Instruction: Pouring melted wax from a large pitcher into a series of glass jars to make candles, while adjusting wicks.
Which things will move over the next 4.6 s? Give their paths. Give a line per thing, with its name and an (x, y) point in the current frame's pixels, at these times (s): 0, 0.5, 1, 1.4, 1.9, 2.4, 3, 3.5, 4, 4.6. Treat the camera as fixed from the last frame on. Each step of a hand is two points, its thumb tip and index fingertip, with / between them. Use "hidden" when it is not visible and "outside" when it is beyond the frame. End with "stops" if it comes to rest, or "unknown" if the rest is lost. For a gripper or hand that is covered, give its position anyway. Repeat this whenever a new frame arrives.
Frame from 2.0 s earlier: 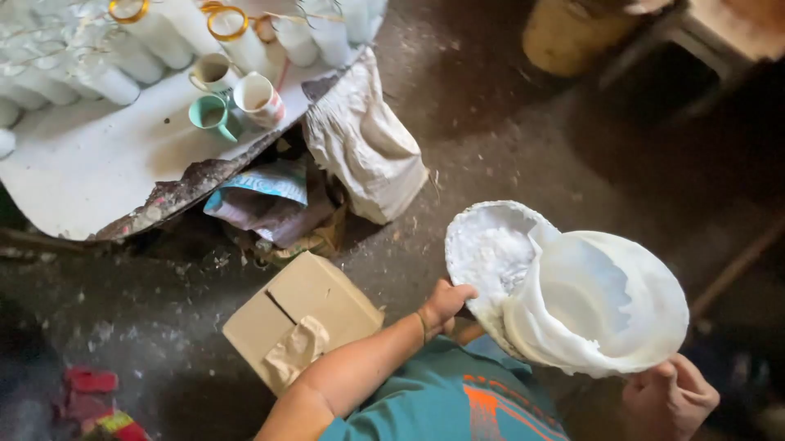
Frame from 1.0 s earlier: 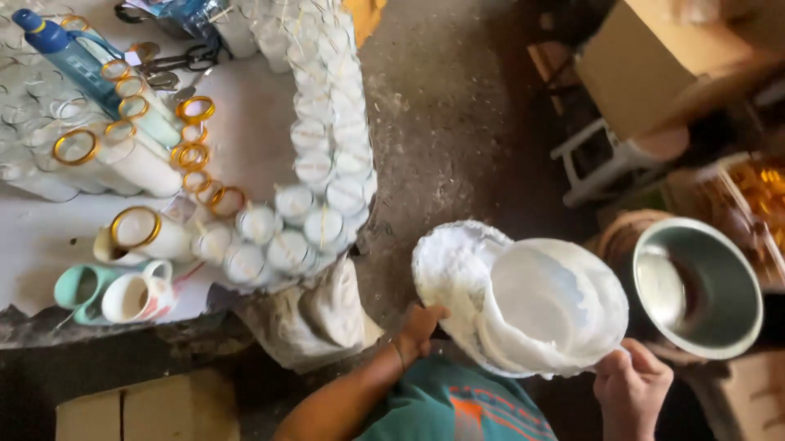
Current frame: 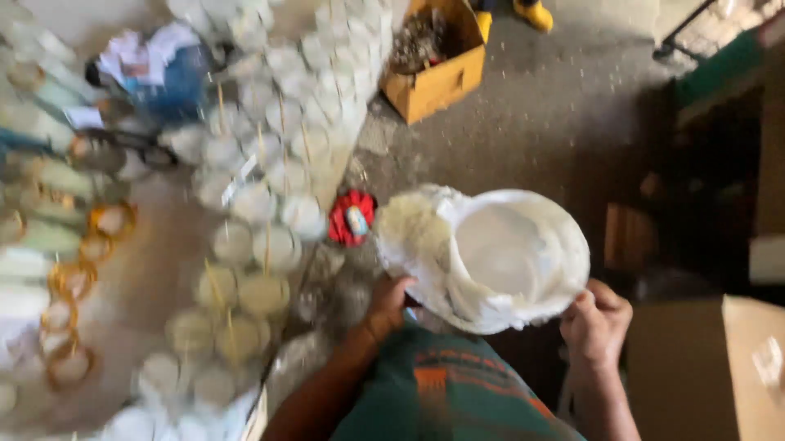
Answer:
translucent plastic pitcher: (515, 260) (552, 37) outside outside outside outside outside outside outside outside
wax-coated round plate: (426, 245) (463, 75) (459, 11) (433, 17) outside outside outside outside stops
glass candle jar with wick sticks: hidden (248, 37) (248, 37) (248, 37) (248, 37) (248, 37) (248, 37) (248, 37) (260, 26) outside
left hand: (417, 278)/(416, 274) (453, 112)/(450, 107) (459, 50)/(460, 58) (449, 62)/(442, 54) (439, 27)/(428, 22) outside outside (280, 28)/(258, 21) (278, 17)/outside outside
right hand: (579, 287)/(576, 313) (602, 55)/(610, 64) outside outside outside outside outside outside outside outside

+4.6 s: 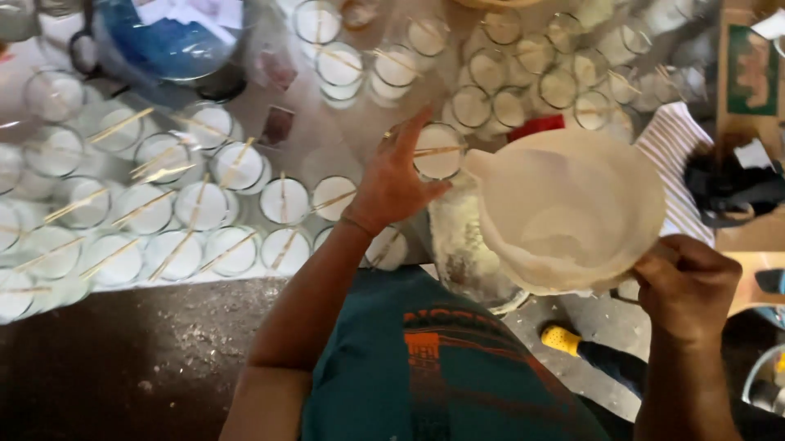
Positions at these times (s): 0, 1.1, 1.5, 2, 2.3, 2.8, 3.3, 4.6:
translucent plastic pitcher: (568, 211) (602, 226) (599, 225) (597, 225) (596, 226) (591, 225) (566, 225) (558, 230)
glass candle jar with wick sticks: (438, 152) (493, 176) (492, 176) (490, 178) (487, 179) (483, 178) (465, 158) (329, 146)
left hand: (446, 186)/(429, 110) (496, 209)/(500, 135) (493, 209)/(501, 136) (492, 211)/(498, 140) (489, 211)/(495, 139) (486, 212)/(488, 139) (471, 191)/(458, 117) (341, 157)/(322, 110)
right hand: (635, 246)/(648, 259) (661, 266)/(690, 278) (659, 265)/(685, 276) (655, 267)/(686, 281) (652, 269)/(686, 289) (643, 267)/(693, 295) (623, 263)/(631, 270) (621, 259)/(607, 289)

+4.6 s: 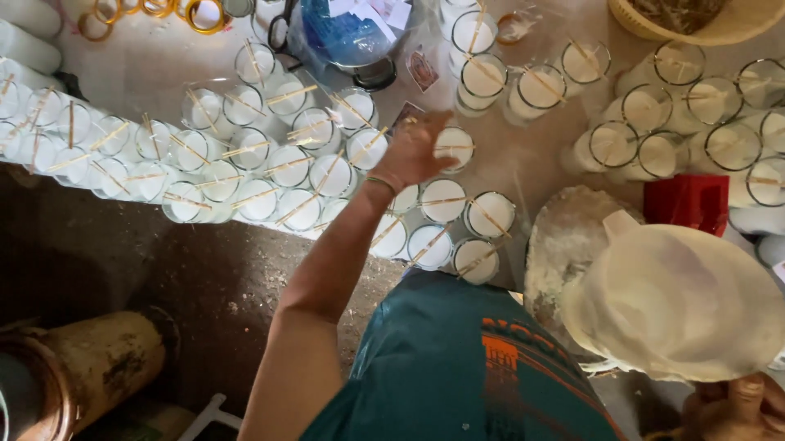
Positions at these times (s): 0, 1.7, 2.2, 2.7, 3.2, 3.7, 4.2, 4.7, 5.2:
translucent plastic pitcher: (677, 301) hidden (676, 313) (691, 305) (720, 331) (685, 331) (686, 326) stops
glass candle jar with wick sticks: (353, 110) (357, 110) (352, 91) (463, 177) (522, 233) (537, 244) (549, 252) stops
left hand: (458, 162)/(453, 114) (388, 127)/(340, 75) (371, 113)/(317, 42) (471, 208)/(472, 152) (507, 257)/(505, 248) (520, 269)/(544, 244) (533, 277)/(575, 233) (535, 280)/(581, 229) (539, 282)/(584, 230)

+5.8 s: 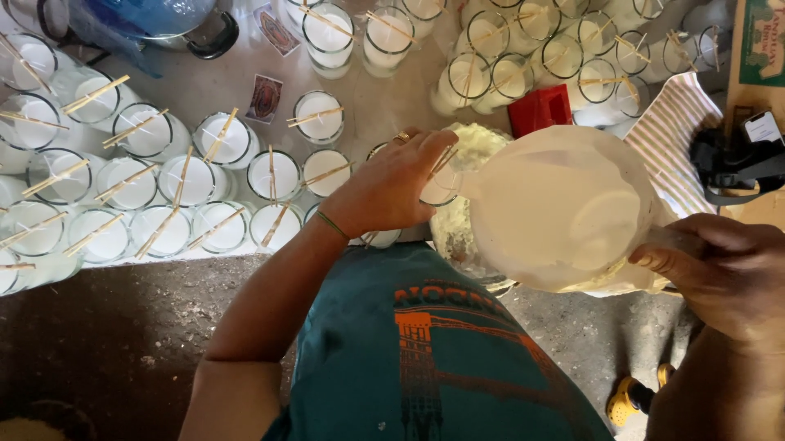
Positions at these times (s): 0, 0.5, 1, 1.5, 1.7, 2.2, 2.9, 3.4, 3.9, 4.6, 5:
translucent plastic pitcher: (562, 208) (567, 200) (551, 211) (548, 222) (548, 222) (550, 231) (540, 203) (558, 188) (561, 175) (530, 169) (532, 166)
glass candle jar with wick sticks: (435, 179) (406, 147) (246, 42) (278, 49) (288, 54) (275, 59) (267, 66) stops
glass candle jar with wick sticks: (224, 140) (224, 140) (224, 140) (224, 140) (224, 140) (224, 140) (221, 134) (213, 127) (289, 128) (372, 155) (376, 149)
left hand: (432, 211)/(455, 142) (411, 182)/(415, 105) (269, 84)/outside (290, 82)/(275, 16) (296, 86)/(288, 27) (281, 90)/(277, 29) (246, 171)/(199, 87) (234, 155)/(185, 73) (322, 167)/(252, 66) (389, 192)/(367, 101) (395, 189)/(372, 97)
right hand: (635, 247)/(665, 250) (638, 253)/(638, 257) (611, 270)/(619, 269) (620, 247)/(625, 280) (617, 251)/(620, 280) (624, 250)/(626, 280) (603, 249)/(600, 258) (633, 234)/(628, 245) (642, 212)/(661, 208) (609, 212)/(645, 198) (609, 204)/(645, 188)

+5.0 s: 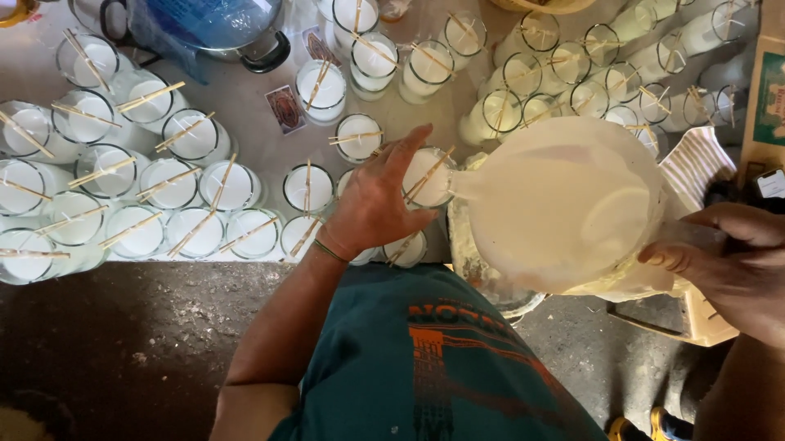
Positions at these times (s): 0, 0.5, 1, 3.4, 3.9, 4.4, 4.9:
translucent plastic pitcher: (567, 205) (563, 206) (550, 227) hidden (554, 228) (564, 230) (578, 232)
glass candle jar with wick sticks: (426, 178) (422, 172) (325, 133) (271, 144) stops
glass candle jar with wick sticks: (193, 135) (193, 135) (193, 135) (206, 125) (183, 98) (388, 168) (439, 193)
left hand: (433, 215)/(427, 130) (427, 209)/(415, 121) (350, 166)/(295, 81) (234, 144)/(167, 97) (223, 121)/(112, 47) (405, 194)/(359, 118) (453, 225)/(435, 150)
right hand: (641, 248)/(676, 237) (644, 251)/(660, 240) (626, 265)/(626, 294) unknown

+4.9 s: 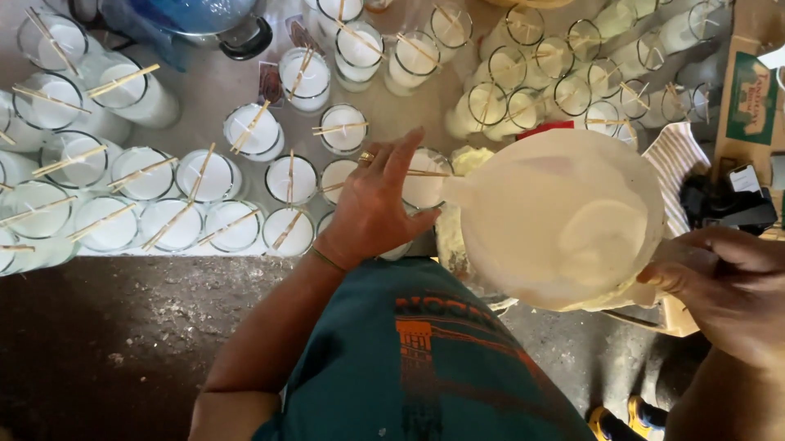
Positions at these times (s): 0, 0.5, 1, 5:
translucent plastic pitcher: (561, 218) (556, 218) (553, 216) (544, 233)
glass candle jar with wick sticks: (423, 179) (428, 180) (428, 179) (178, 112)
glass candle jar with wick sticks: (126, 88) (126, 88) (126, 88) (145, 18)
left hand: (438, 212)/(419, 134) (440, 214)/(425, 136) (440, 212)/(426, 137) (165, 61)/(104, 27)
right hand: (637, 267)/(661, 256) (631, 264)/(671, 260) (627, 263)/(663, 255) (583, 262)/(583, 273)

